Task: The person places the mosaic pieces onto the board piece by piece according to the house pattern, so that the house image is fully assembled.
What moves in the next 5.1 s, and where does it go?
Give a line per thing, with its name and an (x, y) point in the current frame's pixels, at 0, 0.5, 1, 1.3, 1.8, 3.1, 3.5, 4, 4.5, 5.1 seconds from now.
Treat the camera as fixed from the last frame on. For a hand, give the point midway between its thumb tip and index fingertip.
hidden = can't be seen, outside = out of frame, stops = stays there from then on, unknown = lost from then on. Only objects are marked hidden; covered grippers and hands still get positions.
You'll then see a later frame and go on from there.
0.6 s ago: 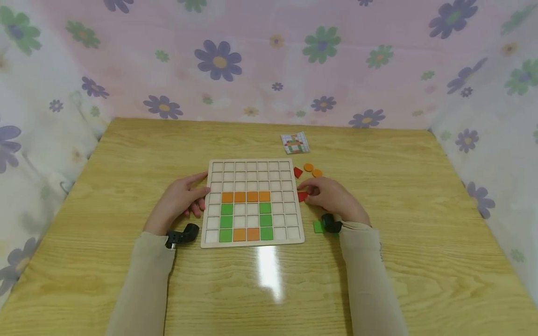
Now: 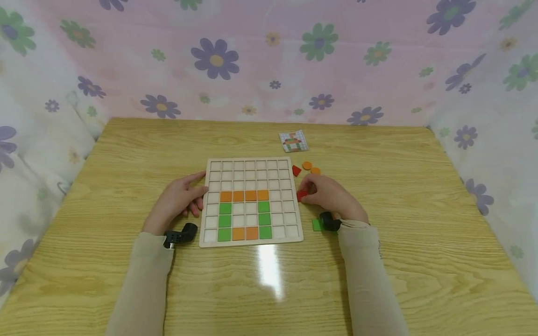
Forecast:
red quarter-circle tile: (302, 194) (303, 189) (292, 184) (283, 185) (255, 188) (214, 195) stops
right hand: (306, 196) (305, 192) (294, 183) (285, 182) (258, 184) (218, 192) (216, 195) (214, 192) (220, 190) (257, 189)

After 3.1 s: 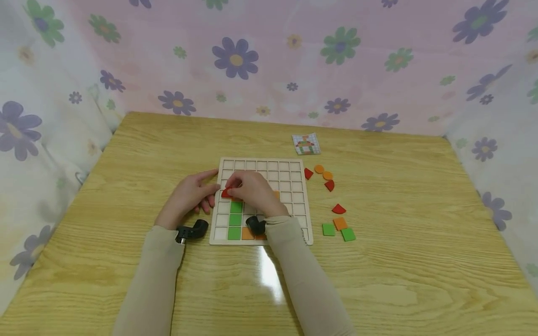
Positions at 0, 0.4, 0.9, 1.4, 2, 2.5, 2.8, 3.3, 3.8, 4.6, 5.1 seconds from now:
right hand: (231, 190) (229, 194) (227, 190) (233, 189) (270, 190) (310, 194) (327, 196) (342, 196) (341, 207) (341, 201) (338, 204)

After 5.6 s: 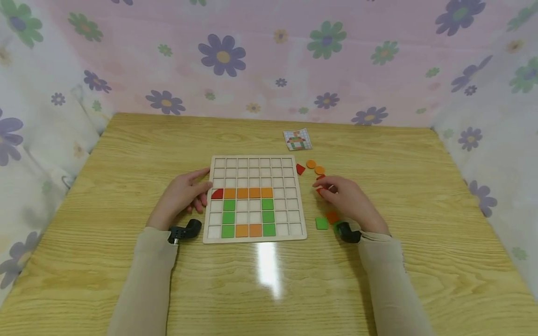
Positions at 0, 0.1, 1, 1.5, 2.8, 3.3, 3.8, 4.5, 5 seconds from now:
red quarter-circle tile: (319, 190) (316, 190) (284, 191) (280, 191) stops
right hand: (321, 190) (318, 190) (285, 189) (281, 190) (291, 181) (299, 182) (319, 187) (341, 213) (346, 226)

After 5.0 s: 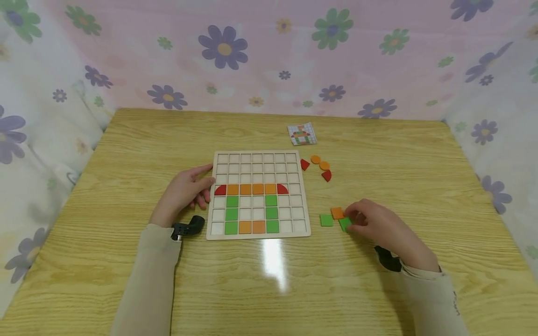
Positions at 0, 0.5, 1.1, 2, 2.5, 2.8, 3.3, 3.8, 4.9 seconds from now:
green square tile: (345, 224) (342, 219) (345, 208) (308, 182) (286, 180) (278, 177) (268, 178) (254, 176) (246, 178)
orange square tile: (337, 213) (332, 209) (329, 205) stops
right hand: (351, 224) (347, 223) (345, 212) (307, 185) (288, 181) (281, 179) (271, 179) (256, 176) (247, 179)

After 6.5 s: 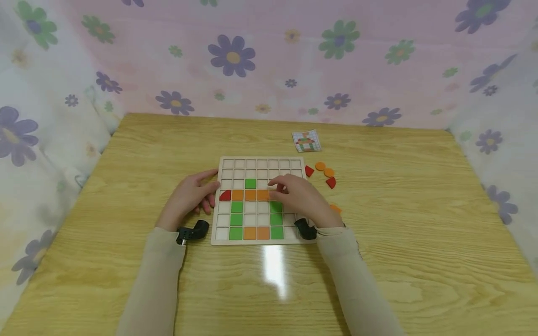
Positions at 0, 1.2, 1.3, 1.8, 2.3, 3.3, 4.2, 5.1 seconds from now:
green square tile: (329, 228) (329, 228) (329, 228) (330, 226) (331, 227) (317, 214) (288, 198) (267, 182)
right hand: (274, 191) (319, 218) (322, 220) (332, 227) (336, 230) (317, 218) (293, 200) (273, 183)

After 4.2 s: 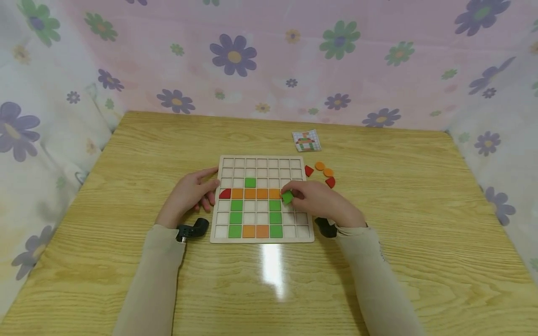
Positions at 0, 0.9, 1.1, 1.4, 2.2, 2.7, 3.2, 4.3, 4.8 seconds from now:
green square tile: (288, 197) (267, 181) (266, 180) stops
right hand: (293, 199) (272, 182) (271, 181) (268, 182) (266, 184) (271, 179) (288, 171) (313, 172) (315, 176)

